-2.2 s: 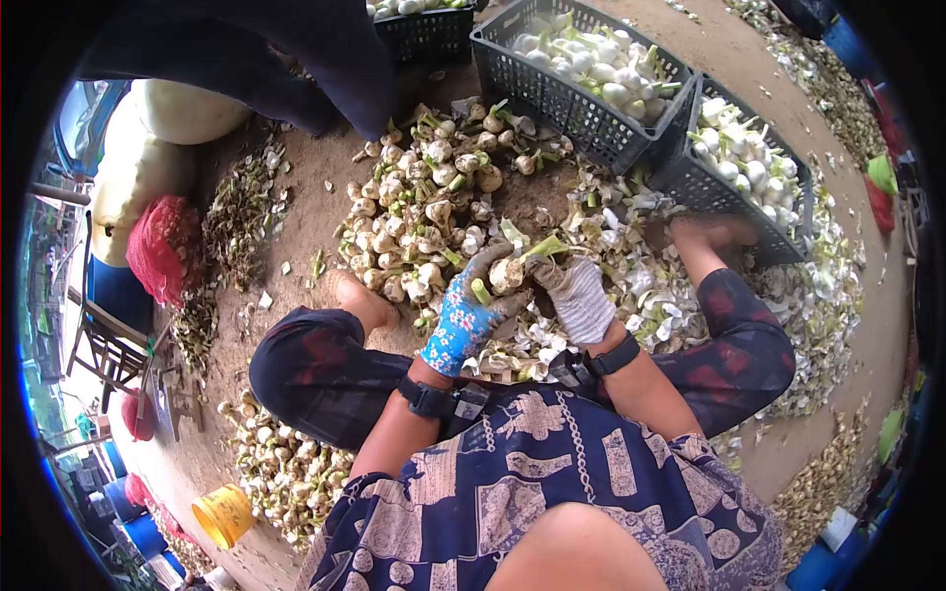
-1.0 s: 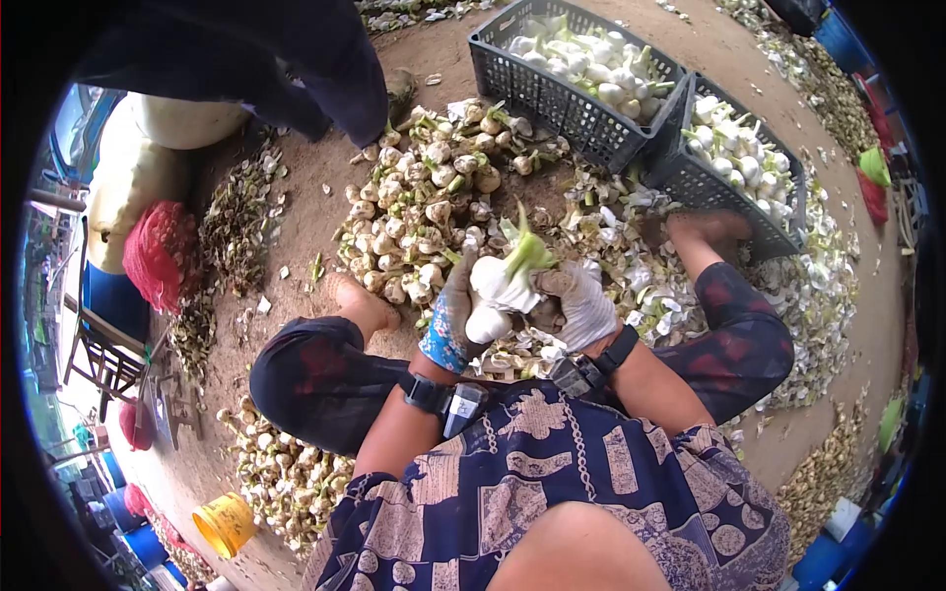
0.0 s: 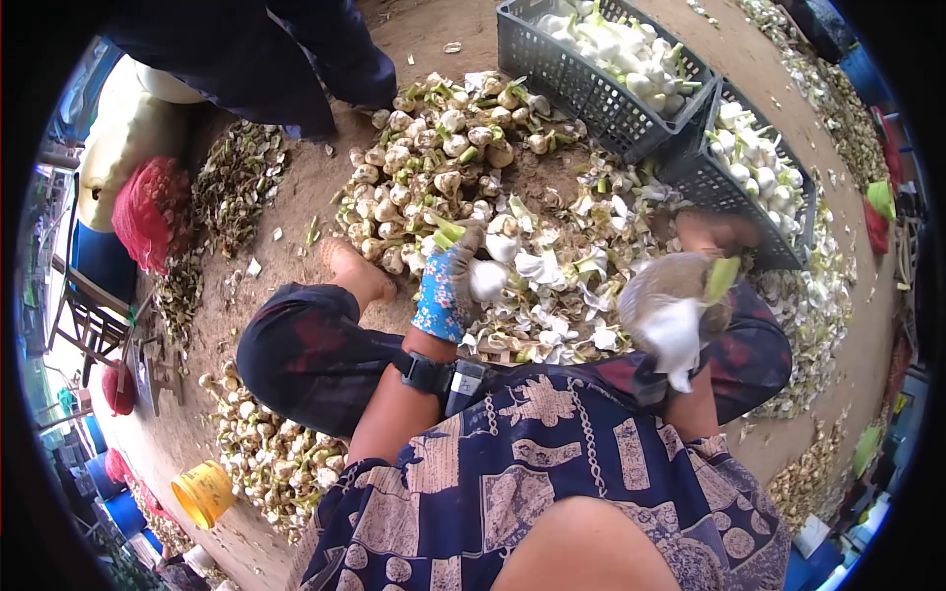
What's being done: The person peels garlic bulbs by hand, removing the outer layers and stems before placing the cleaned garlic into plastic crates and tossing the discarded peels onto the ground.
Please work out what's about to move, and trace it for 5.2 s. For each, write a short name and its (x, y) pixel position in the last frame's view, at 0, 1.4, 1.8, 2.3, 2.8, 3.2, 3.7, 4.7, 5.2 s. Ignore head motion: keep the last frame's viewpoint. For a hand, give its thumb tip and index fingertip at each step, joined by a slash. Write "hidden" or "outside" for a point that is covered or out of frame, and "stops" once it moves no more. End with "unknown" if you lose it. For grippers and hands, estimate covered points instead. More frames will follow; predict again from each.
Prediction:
white garlic bulb with green stem: (485, 278) (499, 278) (588, 65) hidden hidden hidden hidden hidden hidden
garlic bulb with green stem: hidden hidden hidden hidden (522, 228) (541, 268) (504, 251) (567, 232) (521, 240)
left hand: (477, 228)/(487, 225) (472, 226)/(498, 234) (416, 208)/(456, 202) (436, 225)/(454, 230) (531, 251)/(504, 205) (548, 294)/(540, 230) (488, 238)/(505, 218) (544, 240)/(553, 218) (481, 204)/(517, 204)
right hand: (626, 287)/(606, 279) (494, 311)/(497, 239) (589, 69)/(590, 56) (497, 157)/(505, 144) (550, 209)/(540, 214) (564, 248)/(560, 250) (534, 256)/(532, 236) (604, 230)/(596, 211) (611, 263)/(625, 219)

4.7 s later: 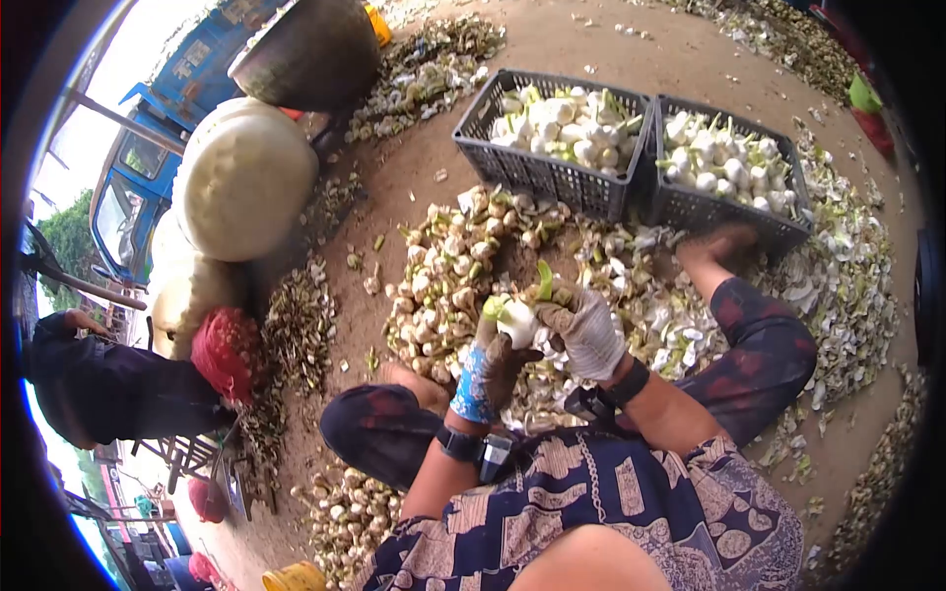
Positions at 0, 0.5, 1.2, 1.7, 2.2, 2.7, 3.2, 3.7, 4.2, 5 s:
garlic bulb with green stem: (514, 324) (497, 337) (490, 348) (508, 338) (496, 343) (532, 209) hidden hidden hidden hidden
garlic bulb with green stem: hidden hidden hidden hidden hidden hidden (453, 250) (485, 329) (504, 357) (489, 359)
left hand: (496, 336)/(514, 313) (458, 320)/(489, 310) (491, 329)/(483, 321) (488, 334)/(486, 309) (472, 330)/(481, 321) (483, 338)/(484, 318) (458, 339)/(468, 334) (487, 324)/(488, 312) (488, 345)/(505, 331) (459, 334)/(488, 332)
right hand: (536, 314)/(530, 300) (590, 328)/(595, 285) (510, 351)/(507, 339) (534, 308)/(539, 303) (617, 356)/(608, 339) (536, 224)/(523, 179) (457, 249)/(454, 236) (505, 321)/(510, 300) (518, 346)/(527, 352) (523, 321)/(509, 320)

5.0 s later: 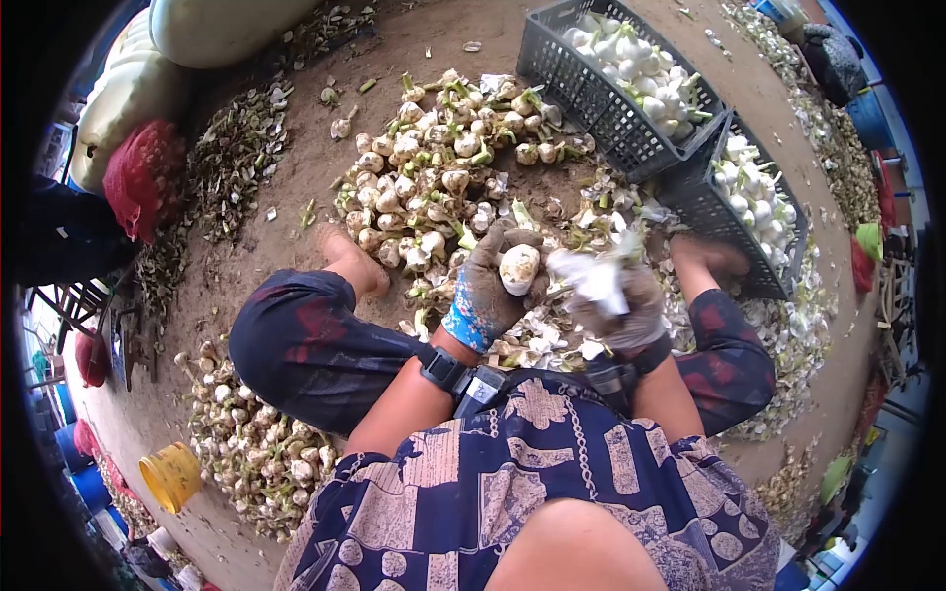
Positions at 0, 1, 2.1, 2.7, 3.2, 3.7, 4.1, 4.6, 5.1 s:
garlic bulb with green stem: (519, 269) (509, 265) (475, 256) (502, 282) (531, 310) (548, 298) (517, 256) (539, 257) (807, 209)
garlic bulb with green stem: hidden hidden (495, 159) (577, 269) (547, 265) (564, 288) (542, 222) hidden hidden
left hand: (490, 224)/(531, 236) (495, 232)/(513, 201) (468, 221)/(481, 229) (578, 295)/(580, 238) (523, 237)/(564, 250) (570, 310)/(569, 299) (510, 215)/(516, 205) (519, 221)/(531, 224) (540, 206)/(562, 217)
right hand: (616, 249)/(582, 237) (533, 276)/(538, 274) (487, 167)/(491, 157) (610, 253)/(589, 262) (595, 271)/(571, 264) (603, 280)/(610, 279) (646, 359)/(627, 332) (586, 261)/(581, 226) (804, 199)/(812, 201)

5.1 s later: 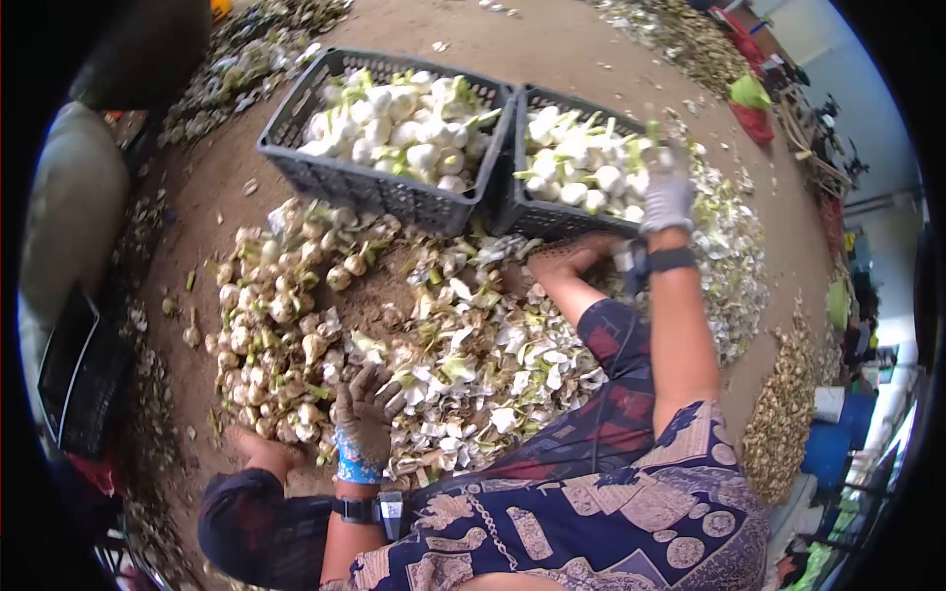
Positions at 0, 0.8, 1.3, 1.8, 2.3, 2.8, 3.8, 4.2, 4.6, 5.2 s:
garlic bulb with green stem: hidden (309, 340) (335, 463) (329, 482) (328, 480) (338, 458) (336, 469) (322, 427) (524, 165) hidden
left hand: (336, 385)/(372, 365) (296, 419)/(303, 411) (356, 475)/(314, 457) (313, 489)/(315, 458) (304, 449)/(321, 440) (336, 444)/(327, 449) (309, 440)/(327, 451) (296, 417)/(316, 401) (309, 415)/(323, 398) (309, 419)/(327, 417)
right hand: (645, 150)/(659, 142) (317, 349)/(314, 328) (336, 446)/(343, 437) (353, 463)/(346, 467) (342, 499)/(344, 502) (361, 465)/(366, 452) (410, 411)/(405, 409) (324, 439)/(290, 414) (527, 187)/(526, 148) (281, 320)/(261, 314)

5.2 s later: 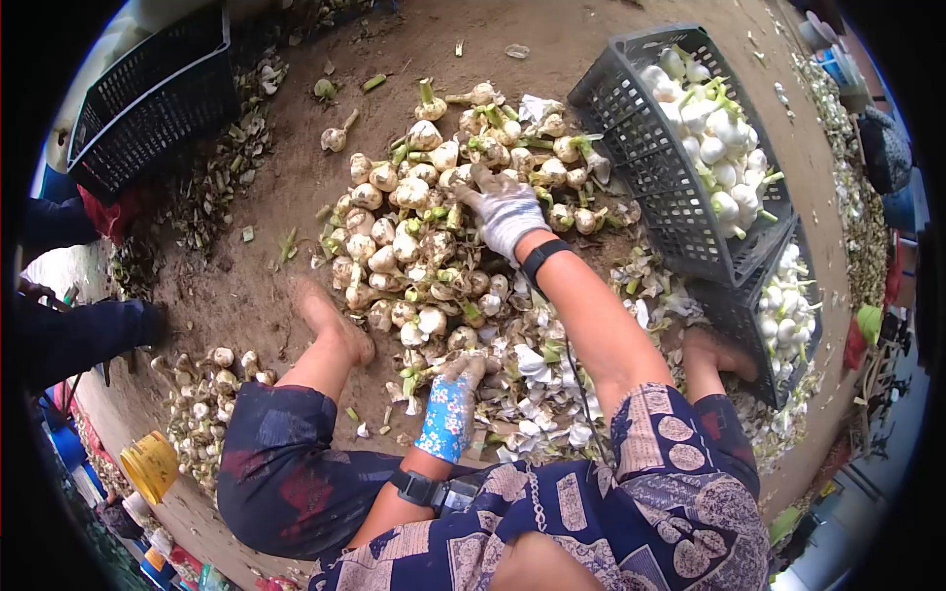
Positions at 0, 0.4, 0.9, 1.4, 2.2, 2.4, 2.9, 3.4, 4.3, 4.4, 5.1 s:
garlic bulb with green stem: hidden (592, 266) (556, 447) (566, 498) (539, 452) (547, 449) (535, 444) (521, 459) hidden hidden hidden
garlic bulb with green stem: hidden hidden hidden hidden hidden hidden hidden hidden (536, 261) (528, 352) (543, 469)
left hand: (477, 358)/(495, 366) (464, 361)/(470, 351) (573, 469)/(562, 404) (568, 508)/(588, 474) (512, 412)/(557, 414) (531, 417)/(555, 410) (546, 454)/(560, 426) (503, 437)/(556, 397) (500, 366)/(470, 326) (526, 392)/(493, 334) (544, 479)/(552, 441)
right hand: (491, 218)/(467, 190) (585, 269)/(600, 229) (573, 452)/(577, 427) (595, 499)/(581, 485) (639, 441)/(660, 417) (569, 469)/(584, 442) (550, 446)/(551, 434) (609, 434)/(627, 398) (563, 259)/(562, 235) (570, 337)/(569, 298) (577, 473)/(567, 459)

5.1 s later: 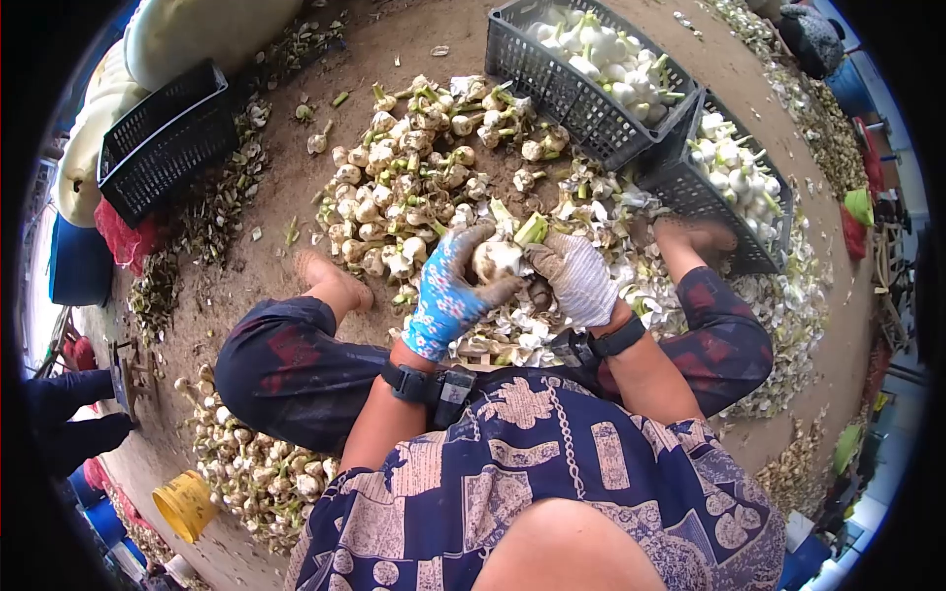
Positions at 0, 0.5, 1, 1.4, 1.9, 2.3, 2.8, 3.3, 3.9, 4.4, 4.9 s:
garlic bulb with green stem: (497, 260) (496, 271) (501, 266) (500, 278) (462, 262) (495, 281) (501, 289) (481, 259) hidden hidden hidden
garlic bulb with green stem: hidden hidden hidden hidden hidden hidden hidden hidden hidden (457, 213) (507, 270)
left hand: (500, 267)/(493, 228) (500, 248)/(495, 219) (466, 221)/(513, 230) (510, 254)/(505, 238) (430, 232)/(477, 179) (514, 256)/(512, 203) (517, 275)/(521, 215) (457, 227)/(483, 199) (426, 216)/(443, 218) (464, 228)/(438, 205) (521, 294)/(510, 235)
right hand: (526, 251)/(520, 254) (498, 268)/(495, 262) (601, 268)/(610, 243) (511, 286)/(515, 287) (547, 324)/(543, 320) (515, 277)/(527, 271) (524, 277)/(527, 278) (560, 296)/(566, 243) (510, 104)/(513, 87) (485, 192)/(476, 183) (528, 255)/(527, 273)

